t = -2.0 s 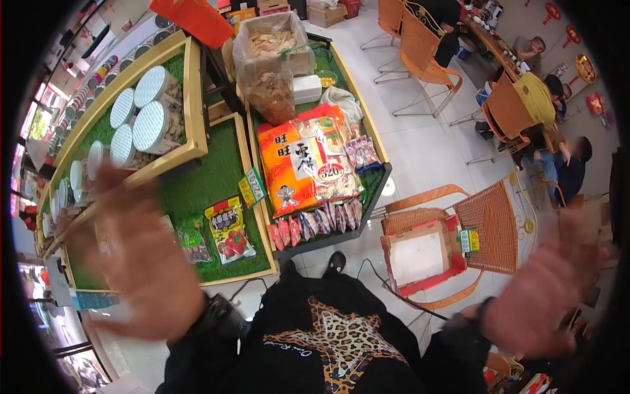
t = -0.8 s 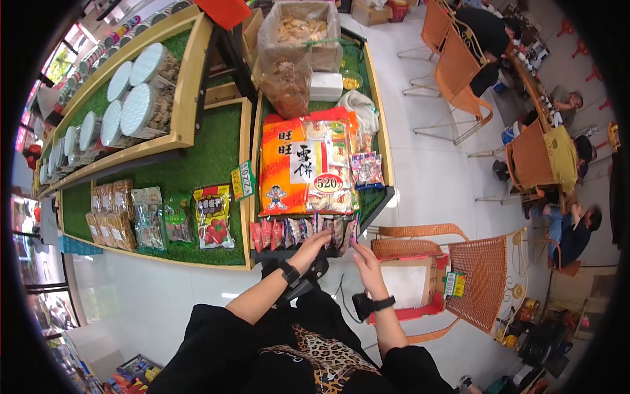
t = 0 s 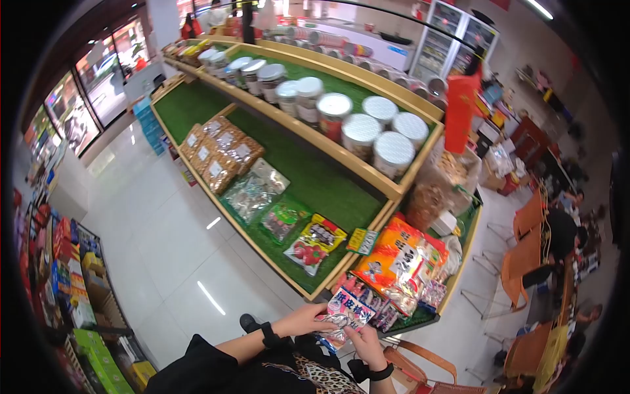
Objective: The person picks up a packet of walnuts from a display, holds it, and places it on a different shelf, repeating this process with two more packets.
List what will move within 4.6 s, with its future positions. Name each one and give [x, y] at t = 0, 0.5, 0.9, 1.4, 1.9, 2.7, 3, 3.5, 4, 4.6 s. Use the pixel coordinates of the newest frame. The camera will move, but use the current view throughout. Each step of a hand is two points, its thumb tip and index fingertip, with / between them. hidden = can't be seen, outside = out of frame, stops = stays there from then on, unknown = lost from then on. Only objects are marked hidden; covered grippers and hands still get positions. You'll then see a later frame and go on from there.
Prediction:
pink and blue walnut packet: [344, 317] [182, 289] [138, 276] [135, 197] [140, 161] [129, 123] [143, 105] [163, 93] [168, 94] [186, 105]
left hand: [335, 327]/[337, 311] [177, 297]/[182, 291] [141, 285]/[148, 282] [132, 205]/[134, 207] [139, 176]/[141, 174] [126, 140]/[130, 140] [136, 135]/[139, 137] [136, 184]/[138, 191] [136, 164]/[138, 169] [180, 122]/[185, 123]
right hand: [345, 330]/[347, 326] [186, 311]/[193, 308] [144, 294]/[150, 288] [148, 211]/[151, 204] [148, 173]/[151, 169] [132, 135]/[136, 136] [145, 116]/[149, 116] [163, 105]/[167, 107] [169, 107]/[173, 109] [187, 118]/[188, 122]

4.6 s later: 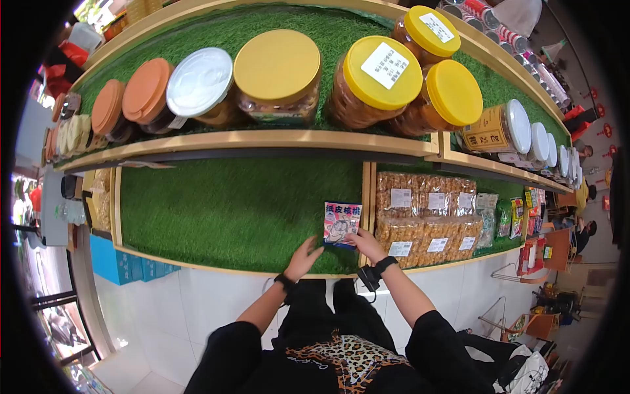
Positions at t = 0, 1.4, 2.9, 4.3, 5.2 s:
pink and blue walnut packet: [342, 224] [342, 189] stops
left hand: [321, 249]/[314, 236] [402, 294]/[399, 285] [535, 303]/[535, 300] [564, 272]/[564, 270] [569, 229]/[568, 225]
right hand: [347, 234]/[344, 234] [464, 331]/[465, 325] [521, 328]/[521, 327] [553, 297]/[554, 296] [566, 239]/[566, 236]

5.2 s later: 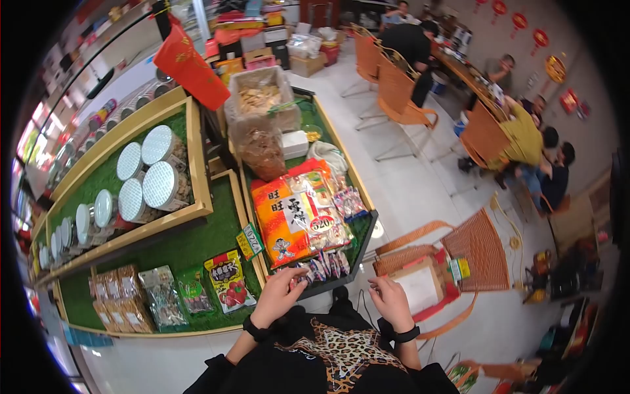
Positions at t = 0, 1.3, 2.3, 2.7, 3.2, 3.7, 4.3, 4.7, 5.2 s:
pink and blue walnut packet: [342, 263] [342, 263] [350, 255] [336, 271] [268, 344] outside outside [152, 391] [123, 385]
left hand: [306, 285]/[305, 273] [345, 272]/[338, 268] [355, 267]/[347, 262] [339, 290]/[326, 283] [276, 386]/[271, 375] outside outside outside outside
right hand: [371, 291]/[372, 283] [368, 270]/[364, 255] [372, 270]/[366, 235] [342, 284]/[337, 271] [266, 375]/[257, 363] outside outside outside/[147, 391] outside/[122, 388]

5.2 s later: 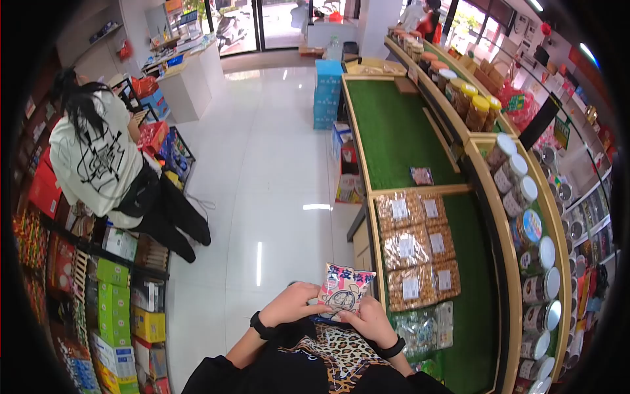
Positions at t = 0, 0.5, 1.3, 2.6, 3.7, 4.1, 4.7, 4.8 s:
pink and blue walnut packet: [344, 293] [313, 204] [385, 143] [395, 166] [411, 176] stops
left hand: [329, 309]/[327, 301] [300, 208]/[304, 205] [377, 143]/[376, 147] [390, 160]/[394, 166] [384, 153]/[385, 158] [360, 166]/[360, 171] [335, 214]/[337, 217] [332, 222]/[333, 225]
right hand: [338, 315]/[351, 314] [312, 217]/[324, 226] [386, 150]/[390, 159] [390, 167]/[392, 171] [389, 187]/[390, 194] [310, 195]/[311, 200] [257, 232]/[257, 238] [256, 239]/[256, 243]

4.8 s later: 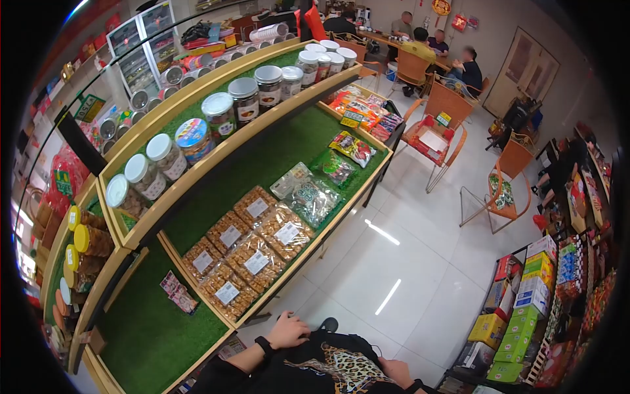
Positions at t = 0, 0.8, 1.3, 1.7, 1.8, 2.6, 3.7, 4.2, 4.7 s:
pink and blue walnut packet: hidden [394, 119] [394, 119] [394, 119] [394, 119] [394, 119] [394, 119] [393, 120] [401, 98]
left hand: [306, 339]/[307, 336] [345, 260]/[342, 255] [373, 181]/[369, 184] [416, 143]/[413, 144] [422, 137]/[420, 138] [421, 98]/[419, 99] [410, 98]/[408, 100] [408, 120]/[397, 125] [403, 107]/[388, 108]
right hand: [378, 367]/[380, 363] [393, 291]/[392, 291] [423, 202]/[425, 207] [464, 171]/[465, 174] [464, 163]/[465, 166] [445, 111]/[446, 113] [407, 105]/[405, 105] [401, 122]/[397, 124] [409, 97]/[405, 98]

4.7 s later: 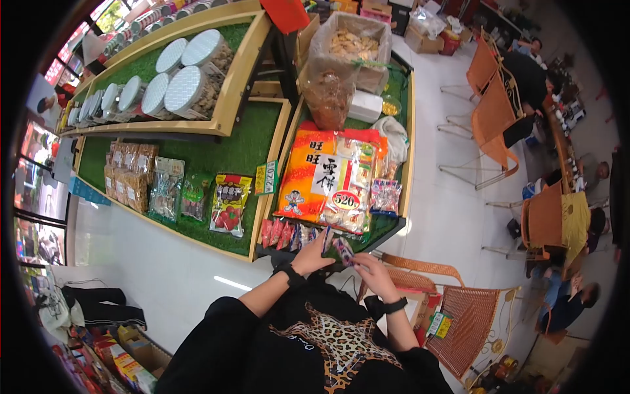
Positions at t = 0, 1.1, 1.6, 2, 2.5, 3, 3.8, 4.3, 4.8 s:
pink and blue walnut packet: [343, 250] [213, 300] [148, 335] [125, 316] [101, 275] [89, 267] [75, 256] [63, 217] [69, 189]
left hand: [334, 261]/[324, 229] [202, 302]/[209, 300] [145, 340]/[145, 330] [120, 319]/[121, 314] [97, 280]/[103, 281] [82, 269]/[86, 266] [70, 259]/[74, 259] [58, 218]/[60, 219] [65, 186]/[68, 186]
right hand: [356, 268]/[352, 259] [212, 301]/[213, 291] [145, 336]/[146, 328] [128, 321]/[128, 311] [97, 277]/[102, 271] [91, 269]/[96, 265] [76, 257]/[80, 253] [64, 218]/[67, 218] [69, 193]/[72, 193]

